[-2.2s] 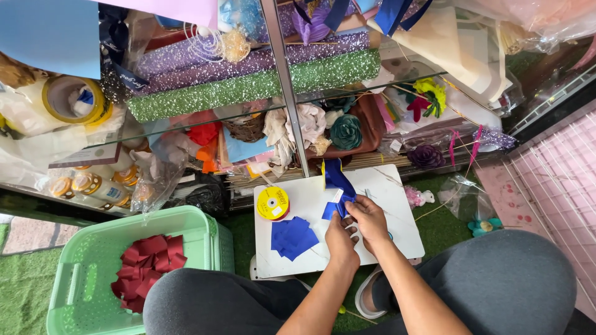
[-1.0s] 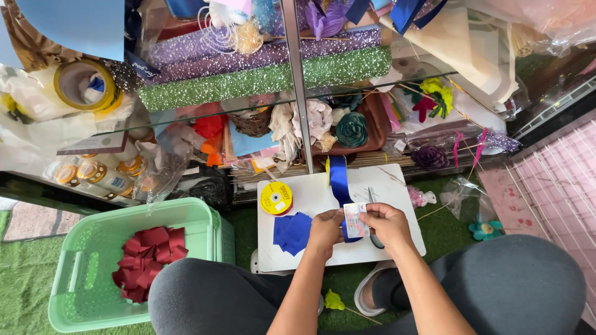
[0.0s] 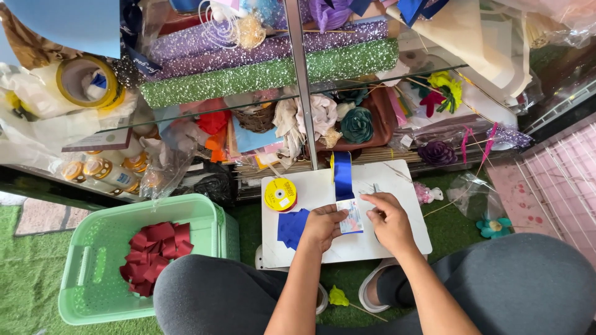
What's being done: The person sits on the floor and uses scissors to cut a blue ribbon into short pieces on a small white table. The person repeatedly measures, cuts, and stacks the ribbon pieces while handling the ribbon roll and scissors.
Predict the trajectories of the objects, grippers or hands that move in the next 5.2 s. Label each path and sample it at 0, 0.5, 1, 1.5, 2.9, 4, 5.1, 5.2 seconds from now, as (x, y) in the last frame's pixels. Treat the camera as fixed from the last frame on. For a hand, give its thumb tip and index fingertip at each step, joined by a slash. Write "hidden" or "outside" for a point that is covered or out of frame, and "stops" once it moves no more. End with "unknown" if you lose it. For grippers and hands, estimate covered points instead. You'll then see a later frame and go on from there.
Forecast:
scissors with teal handles: (377, 210) (377, 210) (377, 210) (377, 210) (377, 210) (384, 222) (398, 234) (398, 233)
left hand: (348, 211)/(347, 209) (349, 213)/(350, 211) (346, 208)/(350, 209) (340, 195)/(349, 206) (345, 198)/(347, 204) (344, 198)/(344, 199) stops
right hand: (371, 212)/(363, 196) (363, 224)/(352, 223) (358, 220)/(359, 216) (356, 207)/(361, 206) (348, 216)/(349, 221) (391, 232)/(396, 224) (418, 245)/(403, 225) (419, 244)/(405, 225)

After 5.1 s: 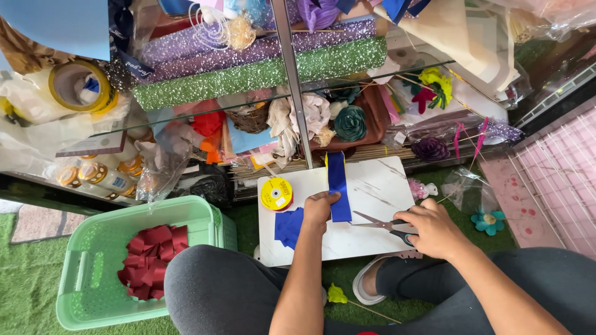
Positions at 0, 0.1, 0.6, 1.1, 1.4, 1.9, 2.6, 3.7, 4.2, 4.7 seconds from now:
scissors with teal handles: (387, 225) (388, 225) (389, 226) (385, 223) (385, 225) (374, 225) stops
right hand: (411, 238)/(396, 220) (412, 238)/(399, 220) (415, 236)/(399, 220) (408, 234)/(394, 217) (408, 235)/(394, 219) (394, 230)/(379, 218) (395, 233)/(381, 219) (390, 233)/(375, 221) (389, 229)/(376, 220) (388, 228)/(376, 220)

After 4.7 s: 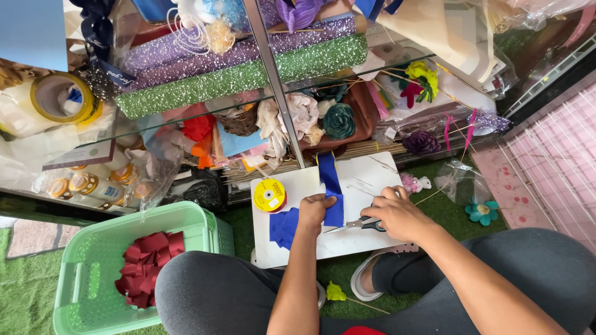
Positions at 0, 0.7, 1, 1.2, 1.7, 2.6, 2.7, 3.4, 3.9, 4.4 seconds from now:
scissors with teal handles: (359, 223) (359, 222) (360, 222) (360, 222) (360, 222) (360, 222) (361, 222) (361, 222) (363, 225) (374, 226)
right hand: (379, 223)/(367, 217) (381, 224)/(368, 216) (380, 221)/(368, 216) (379, 221)/(369, 215) (381, 220)/(371, 214) (381, 221)/(368, 215) (381, 221)/(369, 214) (380, 220)/(369, 213) (379, 219)/(369, 215) (390, 217)/(390, 221)

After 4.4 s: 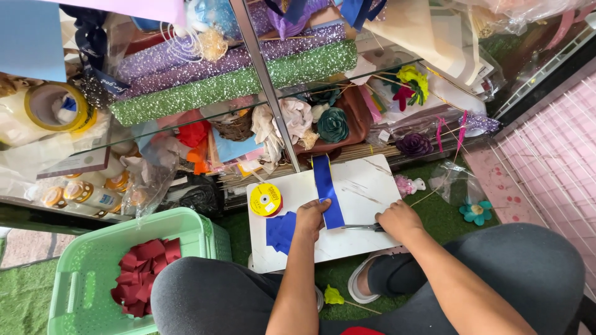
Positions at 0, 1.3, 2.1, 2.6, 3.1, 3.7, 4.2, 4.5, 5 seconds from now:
blue satin ribbon strip: (327, 191) (328, 181) stops
scissors with teal handles: (371, 227) (363, 214) stops
left hand: (332, 199)/(333, 202) (331, 200)/(332, 200) (324, 193)/(320, 202) (332, 197)/(332, 200) (334, 197)/(334, 202) (334, 204)/(333, 203) (334, 200)/(333, 200) (335, 202)/(334, 201) (335, 204)/(334, 204)
right hand: (386, 218)/(386, 222) (335, 215)/(341, 213) (336, 202)/(339, 208) (337, 206)/(339, 209) (338, 210)/(341, 209) (337, 212)/(344, 215) (351, 215)/(338, 204) (355, 208)/(349, 194) (339, 213)/(342, 222)

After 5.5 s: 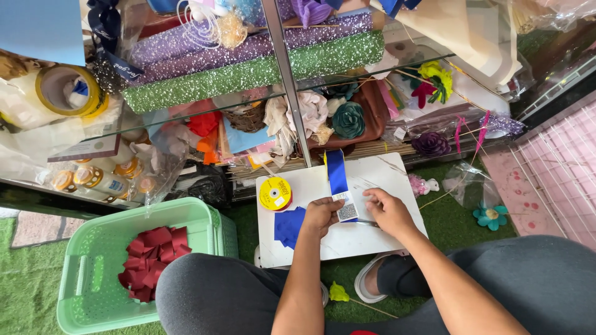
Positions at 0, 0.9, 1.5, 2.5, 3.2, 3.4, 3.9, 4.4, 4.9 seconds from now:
blue satin ribbon strip: (336, 176) (339, 178) (339, 179) (341, 184) (340, 191) stops
right hand: (368, 206)/(364, 196) (360, 212)/(353, 212) (359, 208)/(352, 210) (358, 199)/(357, 196) (347, 200)/(350, 197) (345, 202)/(347, 200) stops

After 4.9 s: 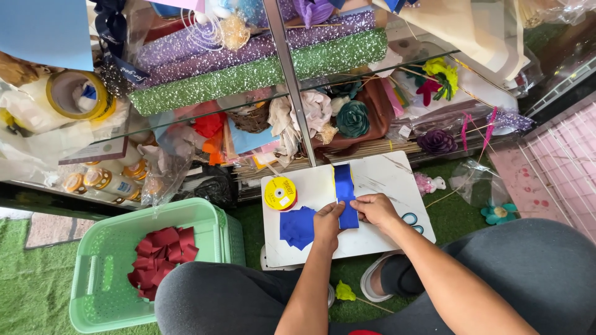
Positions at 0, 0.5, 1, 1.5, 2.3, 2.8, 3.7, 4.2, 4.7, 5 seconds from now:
right hand: (352, 204)/(352, 203) (351, 203)/(351, 204) (352, 205)/(352, 206) (352, 206)/(352, 208) (401, 229)/(393, 222) (411, 227)/(403, 221) (415, 239)/(406, 221) (412, 235)/(402, 217) (405, 228)/(394, 212) (407, 224)/(394, 212)

